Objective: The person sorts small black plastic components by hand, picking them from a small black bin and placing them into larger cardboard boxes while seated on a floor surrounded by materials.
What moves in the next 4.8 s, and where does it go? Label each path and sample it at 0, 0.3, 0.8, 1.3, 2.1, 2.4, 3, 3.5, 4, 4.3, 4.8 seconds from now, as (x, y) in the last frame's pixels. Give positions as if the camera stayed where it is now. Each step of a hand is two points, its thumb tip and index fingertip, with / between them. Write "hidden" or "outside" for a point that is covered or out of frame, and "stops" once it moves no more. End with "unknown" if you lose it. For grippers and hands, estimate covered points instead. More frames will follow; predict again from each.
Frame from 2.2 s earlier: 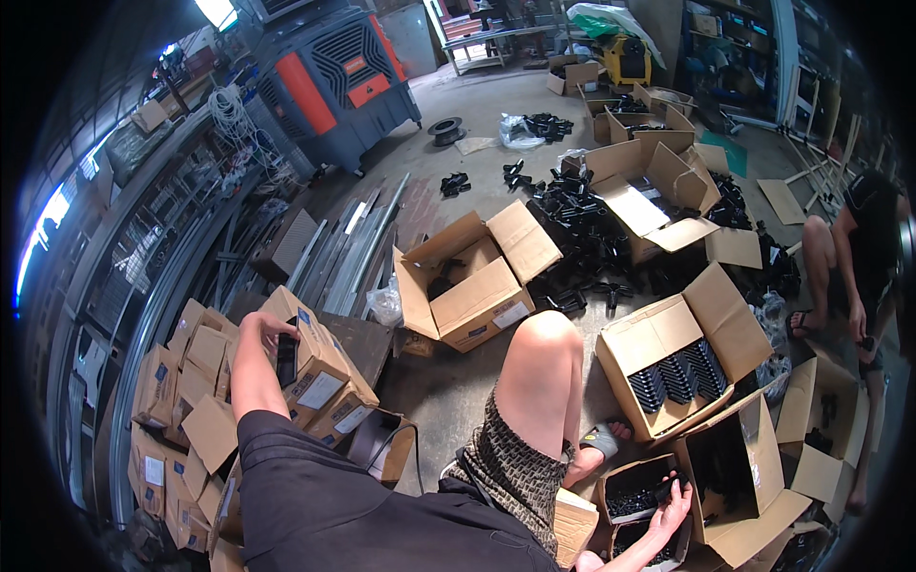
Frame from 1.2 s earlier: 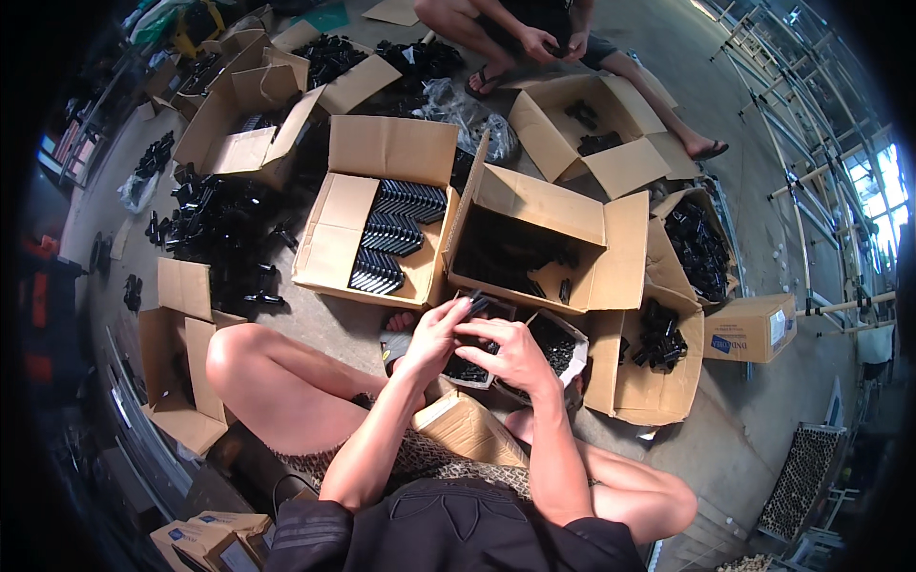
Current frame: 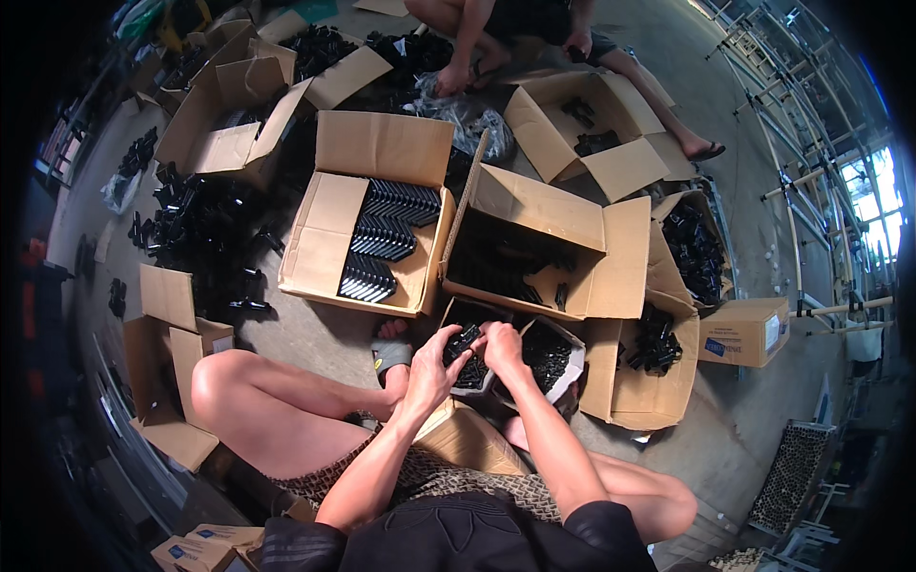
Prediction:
black metal pipe joint clamp: (461, 343) (466, 345) (473, 341) (479, 344) (476, 330) (474, 329) (468, 328) (467, 338) (477, 340) (480, 343) (485, 352)
left hand: (468, 354)/(458, 326) (469, 355)/(465, 327) (478, 355)/(472, 328) (477, 360)/(479, 331) (460, 342)/(463, 321) (457, 343)/(458, 324) (454, 341)/(458, 321) (465, 344)/(457, 334) (462, 335)/(469, 339) (465, 341)/(468, 341) (475, 348)/(470, 343)
right hand: (475, 339)/(481, 338) (483, 340)/(482, 342) (491, 337)/(494, 335) (490, 353)/(481, 327) (476, 350)/(481, 318) (473, 350)/(481, 315) (469, 348)/(477, 315) (475, 344)/(479, 323) (518, 377)/(522, 375) (522, 378)/(523, 375) (499, 351)/(497, 343)

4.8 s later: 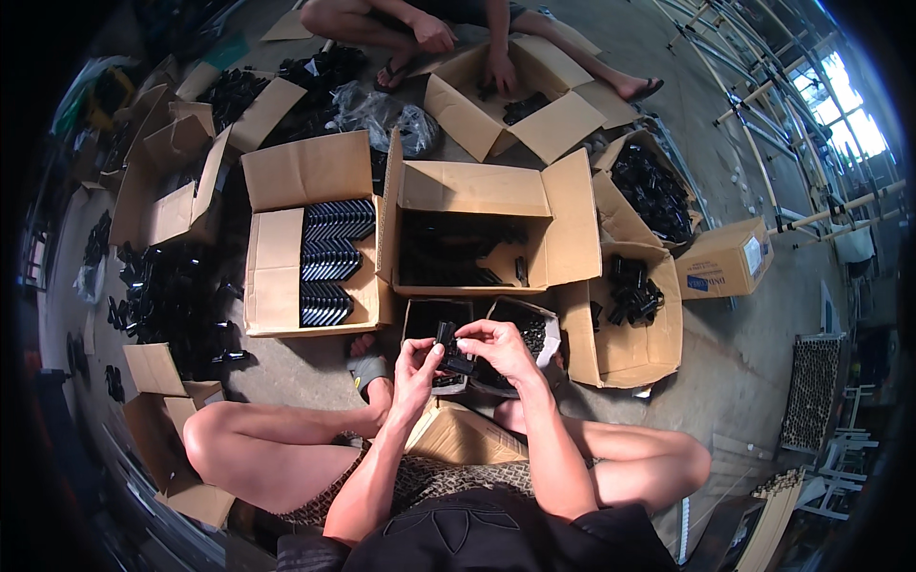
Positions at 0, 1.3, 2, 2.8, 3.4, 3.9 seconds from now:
black metal pipe joint clamp: (449, 347) (438, 330) (431, 328) stops
right hand: (462, 344)/(459, 335) (450, 342)/(452, 336) (444, 342)/(447, 334) stops

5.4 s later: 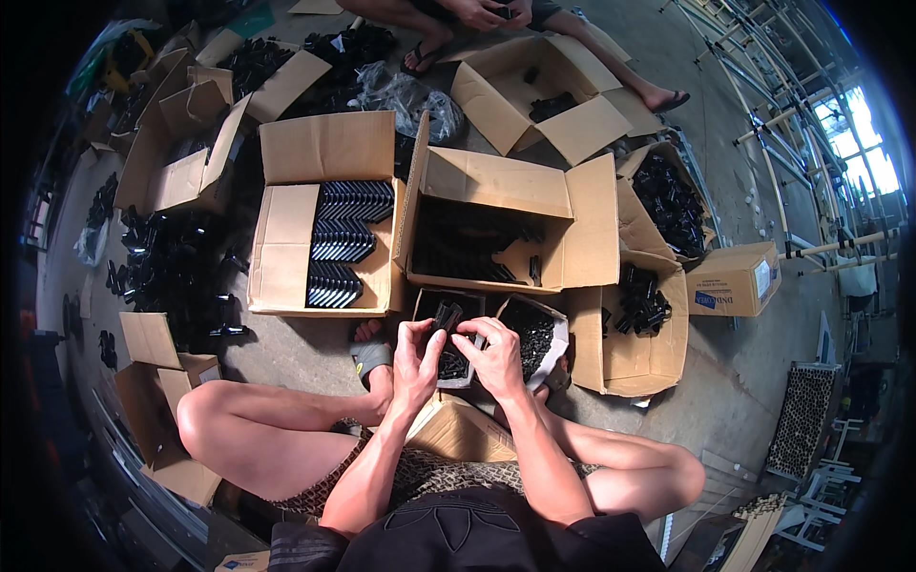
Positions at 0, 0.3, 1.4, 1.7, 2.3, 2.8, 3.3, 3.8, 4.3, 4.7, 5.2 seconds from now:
black metal pipe joint clamp: (445, 319) (442, 318) (436, 316) (429, 321) (458, 339) (435, 316) (440, 332) (441, 325) (446, 313) stops
left hand: (440, 335)/(432, 325) (437, 335)/(428, 325) (427, 331)/(423, 324) (422, 328)/(421, 329) (457, 358)/(446, 333) (438, 331)/(423, 310) (448, 340)/(435, 318) (446, 335)/(437, 313) (433, 328)/(429, 307) (434, 330)/(432, 308) (441, 331)/(436, 310)
right hand: (457, 337)/(462, 329) (450, 334)/(458, 330) (448, 328)/(454, 331) (441, 344)/(445, 343) (476, 319)/(468, 340) (444, 350)/(445, 352) (461, 316)/(464, 307) (462, 325)/(462, 308) (452, 332)/(445, 319) stops

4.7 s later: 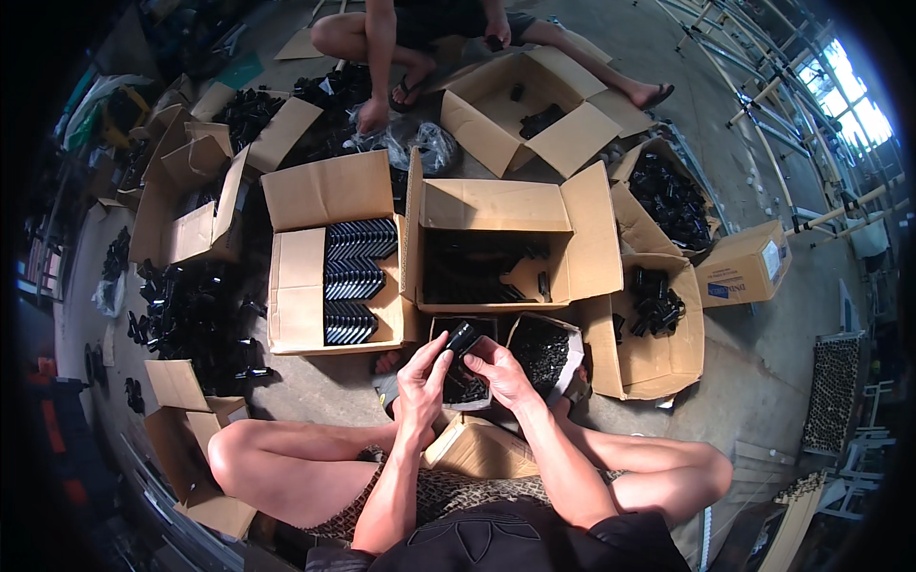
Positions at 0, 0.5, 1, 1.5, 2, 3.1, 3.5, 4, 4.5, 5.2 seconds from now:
black metal pipe joint clamp: (462, 339) (457, 342) (461, 349) (475, 367) (461, 356) (455, 345) (454, 344) (451, 341) (448, 342) (456, 343)
left hand: (449, 356)/(445, 335) (456, 355)/(450, 336) (453, 355)/(460, 357) (468, 365)/(463, 361) (459, 363)/(451, 356) (456, 361)/(445, 351) (454, 360)/(444, 350) (452, 359)/(443, 348) (445, 357)/(438, 348) (457, 359)/(448, 346)
right hand: (467, 357)/(461, 345) (462, 353)/(459, 345) (508, 369)/(517, 362) (516, 385)/(517, 382) (485, 353)/(482, 348) (465, 357)/(466, 354) (465, 355)/(467, 354) (463, 349)/(464, 352) (460, 356)/(462, 352) (469, 356)/(471, 351)

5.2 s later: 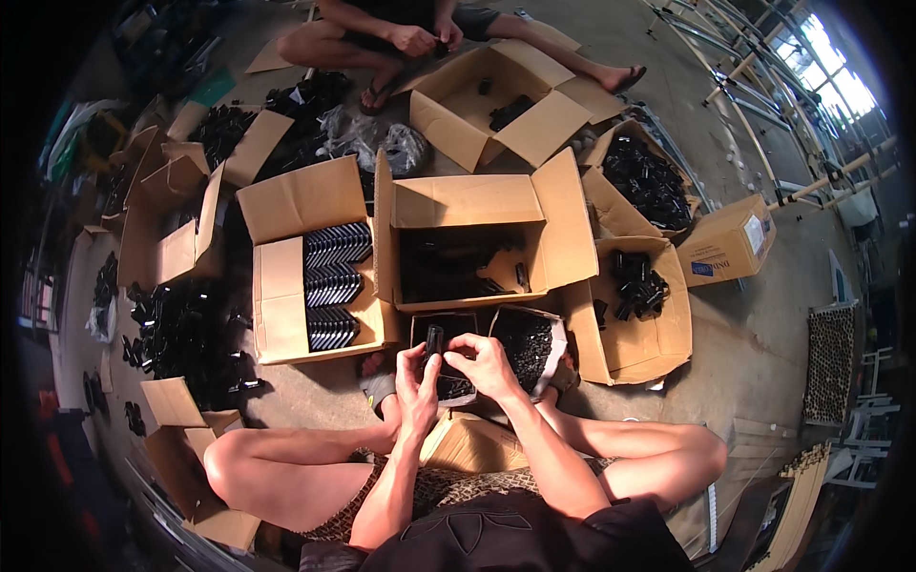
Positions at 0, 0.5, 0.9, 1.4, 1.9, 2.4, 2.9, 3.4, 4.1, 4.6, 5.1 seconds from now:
right hand: (448, 353)/(450, 348) (445, 350)/(450, 348) (444, 348)/(450, 349) (442, 351)/(445, 348) (442, 351)/(445, 348) (440, 345)/(445, 344) (437, 352)/(443, 345) (440, 350)/(445, 346) (440, 348)/(443, 345) (440, 350)/(443, 349) (447, 364)/(446, 374)

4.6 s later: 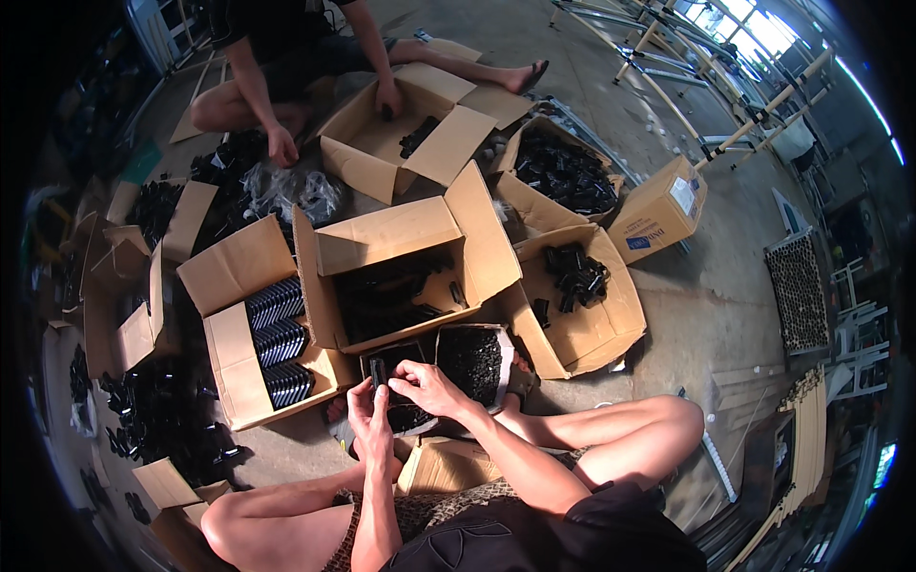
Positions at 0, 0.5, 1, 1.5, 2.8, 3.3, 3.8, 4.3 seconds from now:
black metal pipe joint clamp: (378, 373) (396, 377) (468, 368) hidden hidden hidden hidden hidden
black metal clamp half: hidden hidden hidden (292, 367) (334, 376) (387, 361) (383, 378) (378, 374)
black metal clamp half: hidden hidden hidden hidden (433, 300) (391, 361) (386, 378) (382, 373)
left hand: (381, 390)/(372, 380) (389, 389)/(385, 381) (396, 400)/(388, 395) (310, 376)/(300, 374) (337, 395)/(336, 378) (390, 374)/(390, 368) (397, 382)/(381, 387) (393, 379)/(367, 369)
right hand: (392, 382)/(396, 380) (402, 394)/(405, 404) (469, 359)/(474, 369) (518, 301)/(512, 297) (454, 294)/(456, 292) (406, 367)/(407, 371) (429, 378)/(427, 372) (406, 394)/(398, 390)

